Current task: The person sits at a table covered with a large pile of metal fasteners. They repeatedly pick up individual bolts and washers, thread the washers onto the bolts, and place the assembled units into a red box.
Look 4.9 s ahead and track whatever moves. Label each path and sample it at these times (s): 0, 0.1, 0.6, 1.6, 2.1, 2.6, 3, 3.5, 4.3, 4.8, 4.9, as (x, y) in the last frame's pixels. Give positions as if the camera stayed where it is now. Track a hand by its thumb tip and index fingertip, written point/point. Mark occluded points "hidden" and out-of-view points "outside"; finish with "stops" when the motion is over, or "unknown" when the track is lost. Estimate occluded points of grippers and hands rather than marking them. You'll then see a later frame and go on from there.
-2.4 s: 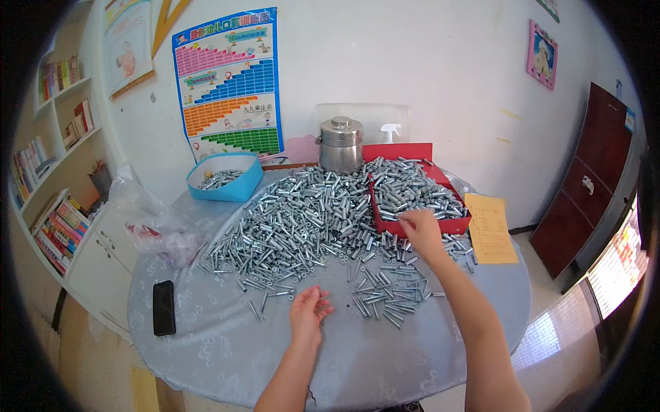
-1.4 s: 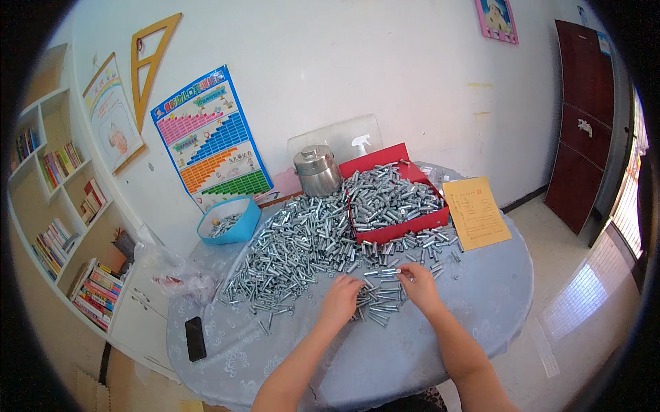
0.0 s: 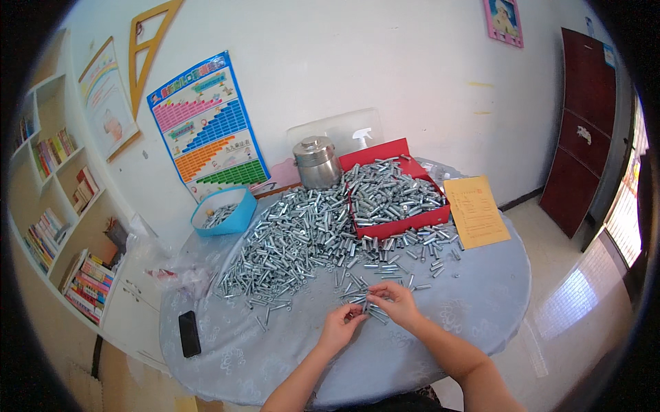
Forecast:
silver bolt: (362, 310) (350, 311) (310, 311) (300, 308) (303, 310) (300, 308) (302, 307) (307, 309) stops
silver metal sleeve: (366, 301) (356, 306) (305, 308) (294, 306) (296, 306) (293, 306) (302, 306) (307, 308) stops
small metal washer: hidden hidden hidden hidden (330, 292) (330, 291) (316, 302) (315, 304) hidden hidden hidden
left hand: (364, 317)/(363, 309) (361, 317)/(360, 307) (309, 311)/(305, 301) (300, 307)/(294, 298) (302, 306)/(296, 299) (298, 307)/(293, 300) (295, 307)/(295, 305) (298, 308)/(301, 308) stops
right hand: (370, 300)/(369, 291) (363, 311)/(360, 300) (343, 290)/(338, 284) (330, 273)/(323, 270) (335, 291)/(336, 287) (331, 294)/(335, 286) (319, 300)/(321, 297) (318, 302)/(319, 298) (336, 293)/(337, 287) (331, 299)/(333, 295) (331, 299)/(333, 295)

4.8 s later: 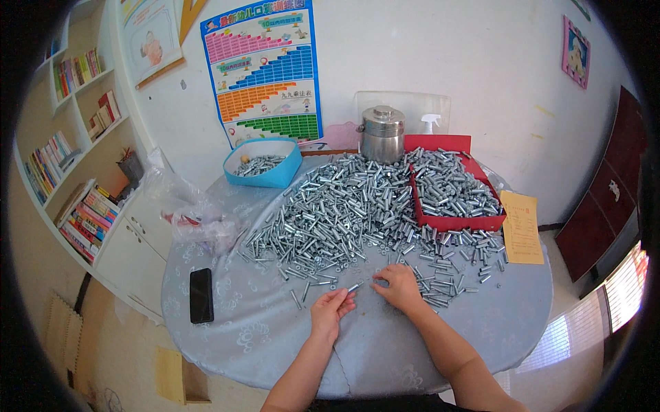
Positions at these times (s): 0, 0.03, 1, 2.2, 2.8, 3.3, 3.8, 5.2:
silver bolt: (352, 289) (351, 289) (341, 284) (329, 281) (342, 284) (348, 287) (347, 284) (448, 189)
silver metal sleeve: (353, 288) (352, 288) (342, 283) (330, 280) (342, 284) (349, 286) (346, 284) (448, 189)
small hex nut: hidden hidden hidden (341, 263) (353, 276) (357, 283) (358, 277) hidden
left hand: (343, 291)/(346, 290) (343, 291)/(346, 290) (333, 288)/(336, 287) (322, 284)/(323, 284) (331, 286)/(335, 286) (339, 288)/(342, 287) (334, 286)/(338, 286) (329, 286)/(326, 277)
right hand: (377, 284)/(379, 280) (376, 284)/(379, 280) (360, 274)/(358, 269) (345, 266)/(346, 261) (357, 280)/(353, 270) (359, 280)/(362, 283) (366, 271)/(364, 283) (445, 188)/(450, 185)

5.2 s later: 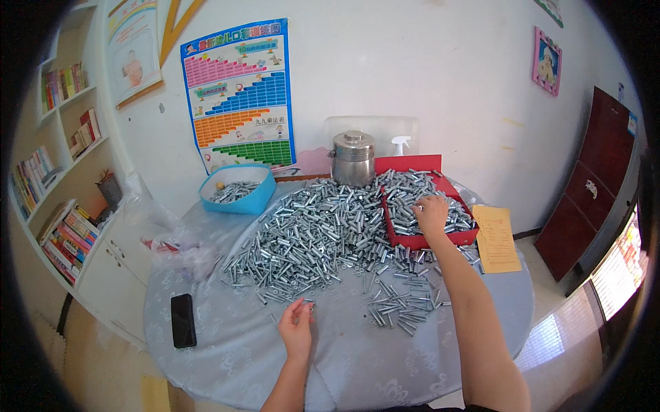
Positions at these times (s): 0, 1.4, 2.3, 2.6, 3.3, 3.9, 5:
silver bolt: hidden hidden (333, 310) (333, 313) (321, 307) stops
silver metal sleeve: hidden (348, 291) (347, 297) (337, 310) (322, 306) stops
left hand: (306, 308)/(303, 300) (332, 315)/(328, 306) (327, 315)/(332, 310) (328, 314)/(332, 307) (315, 309)/(320, 306) (314, 308)/(318, 304) (311, 309)/(314, 306)
right hand: (416, 207)/(420, 205) (348, 298)/(354, 292) (350, 300)/(349, 294) (338, 316)/(337, 308) (355, 273)/(353, 261) (333, 259)/(332, 249) (349, 339)/(337, 319)

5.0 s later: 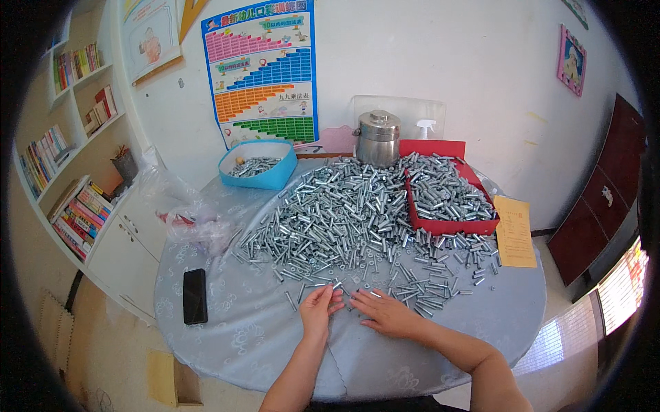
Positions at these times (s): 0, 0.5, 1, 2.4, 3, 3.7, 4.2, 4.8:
silver bolt: (335, 287) (337, 287) (338, 287) (340, 289) (339, 288) (350, 294) (357, 296) (352, 293)
silver metal sleeve: (336, 286) (338, 286) (339, 286) (341, 288) (340, 287) (350, 293) stops
small metal washer: hidden hidden hidden hidden hidden (378, 299) (369, 289) (360, 288)
right hand: (365, 322)/(354, 300) (399, 291)/(399, 286) (410, 286)/(415, 282) (379, 269)/(376, 266) (391, 287)/(390, 281) (381, 302)/(382, 295) (373, 291)/(371, 284) (369, 292)/(365, 286)

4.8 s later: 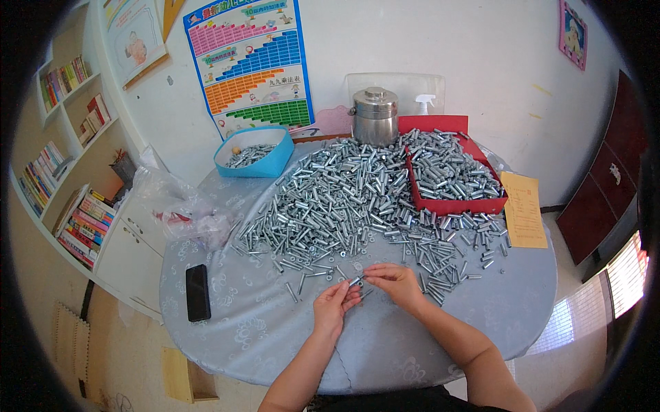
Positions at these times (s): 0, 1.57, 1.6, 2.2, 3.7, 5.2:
silver bolt: (355, 281) (352, 281) (351, 281) (354, 286) (428, 196) hidden
silver metal sleeve: (355, 281) (352, 281) (351, 281) (354, 286) (428, 196) hidden
left hand: (345, 284)/(350, 282) (339, 282)/(347, 282) (340, 282)/(347, 282) (346, 285)/(352, 287) (337, 280)/(341, 273) (357, 292)/(355, 290)
right hand: (371, 280)/(367, 273) (370, 278)/(366, 268) (369, 278)/(366, 268) (371, 286)/(369, 278) (429, 205)/(432, 198) (393, 281)/(391, 272)

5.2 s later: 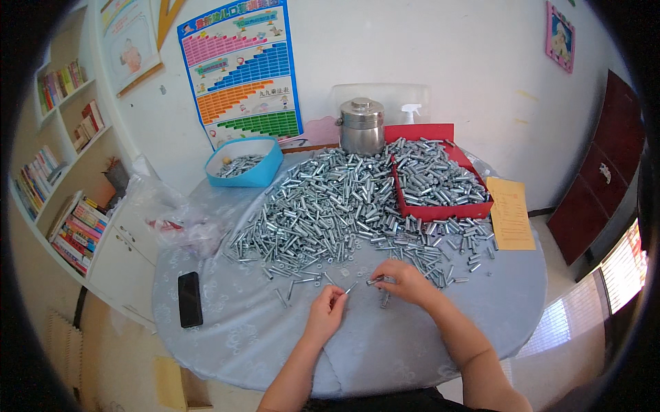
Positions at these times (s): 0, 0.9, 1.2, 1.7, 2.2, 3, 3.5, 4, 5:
silver bolt: (346, 293) (337, 285) (327, 281) (338, 285) (341, 288) (327, 282) (335, 285) (327, 284) (343, 286)
silver metal sleeve: (374, 281) (339, 283) (328, 280) (338, 284) (342, 288) (327, 281) (335, 284) (327, 284) (343, 286)
small hex nut: hidden hidden (343, 292) (343, 292) (343, 292) (343, 292) (343, 292) (343, 291) (353, 280)
left hand: (345, 297)/(343, 295) (332, 288)/(337, 283) (321, 284)/(326, 280) (330, 287)/(336, 285) (333, 288)/(341, 291) (318, 283)/(327, 286) (324, 285)/(334, 288) (317, 283)/(327, 287) (332, 287)/(341, 291)
right hand: (380, 285)/(378, 277) (356, 280)/(354, 273) (352, 278)/(352, 272) (359, 277)/(358, 276) (353, 285)/(350, 279) (347, 275)/(346, 270) (348, 281)/(345, 272) (346, 295)/(348, 285) (359, 274)/(357, 283)

